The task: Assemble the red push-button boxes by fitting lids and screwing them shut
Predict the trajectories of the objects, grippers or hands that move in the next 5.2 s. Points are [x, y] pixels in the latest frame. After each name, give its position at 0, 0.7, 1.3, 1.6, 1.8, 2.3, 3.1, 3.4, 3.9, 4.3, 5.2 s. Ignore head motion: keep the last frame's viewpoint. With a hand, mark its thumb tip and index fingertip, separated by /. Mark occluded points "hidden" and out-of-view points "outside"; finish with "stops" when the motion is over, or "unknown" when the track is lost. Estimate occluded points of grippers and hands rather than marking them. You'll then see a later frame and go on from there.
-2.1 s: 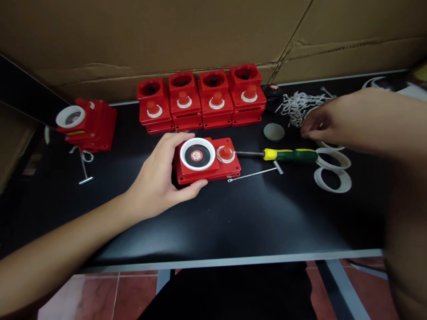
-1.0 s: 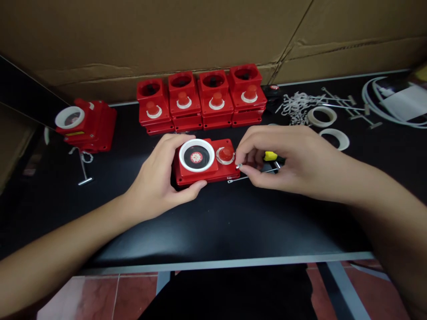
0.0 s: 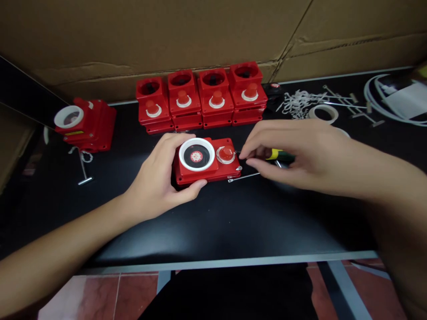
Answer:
green and yellow screwdriver: [281, 156] [291, 137] [298, 124] [314, 112] [337, 97] [334, 103] [322, 104] [306, 108] [313, 102] [313, 93] [311, 89]
small metal T-shaped hammer: [254, 174] [263, 177] [271, 179] stops

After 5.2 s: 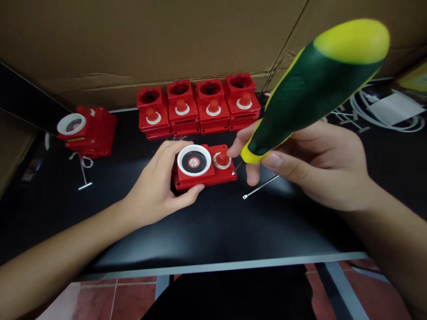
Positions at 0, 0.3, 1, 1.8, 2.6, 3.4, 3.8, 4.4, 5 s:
green and yellow screwdriver: [290, 108] [291, 131] [299, 146] [311, 138] [296, 127] [306, 131] [316, 149] [307, 112] [313, 131]
right hand: [256, 161]/[241, 147] [240, 183]/[245, 167] [255, 194]/[241, 185] [249, 184]/[237, 155] [243, 192]/[246, 169] [248, 192]/[252, 167] [242, 194]/[260, 163] [261, 166]/[248, 151] [249, 187]/[258, 155]

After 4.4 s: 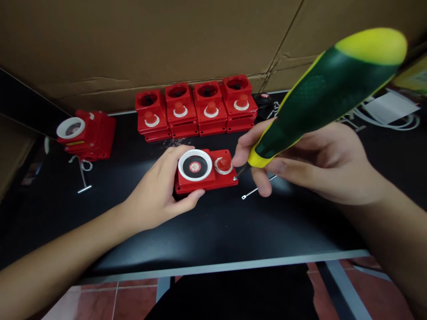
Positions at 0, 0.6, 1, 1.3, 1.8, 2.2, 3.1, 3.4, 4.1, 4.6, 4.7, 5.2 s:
green and yellow screwdriver: [300, 113] [307, 132] [293, 117] [293, 117] [306, 125] [284, 120] [289, 98] [284, 105] [287, 102] [288, 97] stops
small silver screw: [235, 179] [236, 179] [236, 180] [236, 180] [237, 181] [237, 180] [241, 176] [240, 178] [244, 175] [244, 172] stops
right hand: [257, 167]/[245, 152] [247, 187]/[255, 155] [252, 178]/[254, 160] [244, 182]/[249, 159] [245, 185]/[257, 149] [246, 182]/[244, 157] [245, 165]/[245, 141] [244, 162]/[241, 145] [247, 163]/[246, 144] [249, 158]/[251, 143] stops

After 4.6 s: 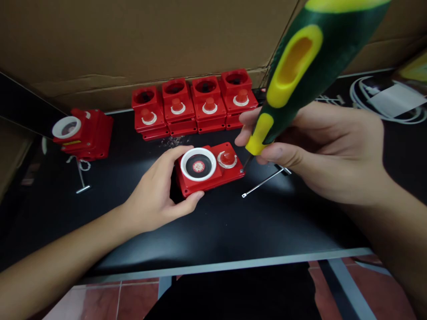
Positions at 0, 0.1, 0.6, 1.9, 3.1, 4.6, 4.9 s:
green and yellow screwdriver: [288, 89] [288, 90] [287, 90] [291, 103] [293, 114] [311, 118] [278, 122]
right hand: [247, 156]/[248, 140] [246, 155]/[248, 141] [246, 156]/[248, 140] [251, 166]/[245, 150] [249, 173]/[253, 162] [246, 182]/[250, 156] [250, 177]/[250, 148]

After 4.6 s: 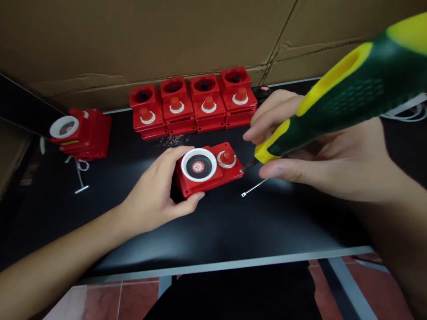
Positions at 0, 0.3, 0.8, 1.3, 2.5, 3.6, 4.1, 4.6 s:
green and yellow screwdriver: [310, 116] [277, 120] [305, 115] [292, 106] [311, 119] [295, 123] [311, 128] [319, 136]
right hand: [245, 181]/[249, 155] [249, 176]/[248, 147] [239, 180]/[248, 156] [246, 167]/[242, 142] [242, 172]/[245, 164] [240, 183]/[250, 157] [238, 189]/[259, 161] [241, 182]/[252, 166]

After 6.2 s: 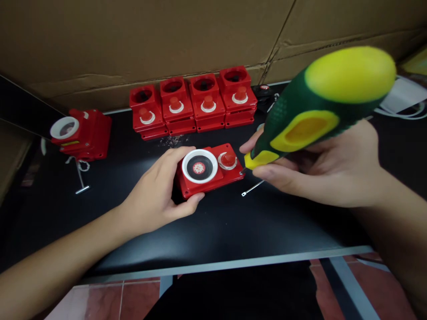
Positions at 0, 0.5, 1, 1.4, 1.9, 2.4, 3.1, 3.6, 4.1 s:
green and yellow screwdriver: [292, 127] [306, 129] [303, 113] [282, 116] [308, 125] [301, 110] [283, 122] [331, 111] hidden
right hand: [243, 178]/[263, 173] [240, 179]/[249, 155] [262, 166]/[258, 170] [246, 175]/[243, 159] [235, 184]/[241, 165] [255, 169]/[253, 171] [240, 179]/[255, 169] [259, 160]/[272, 166] unknown

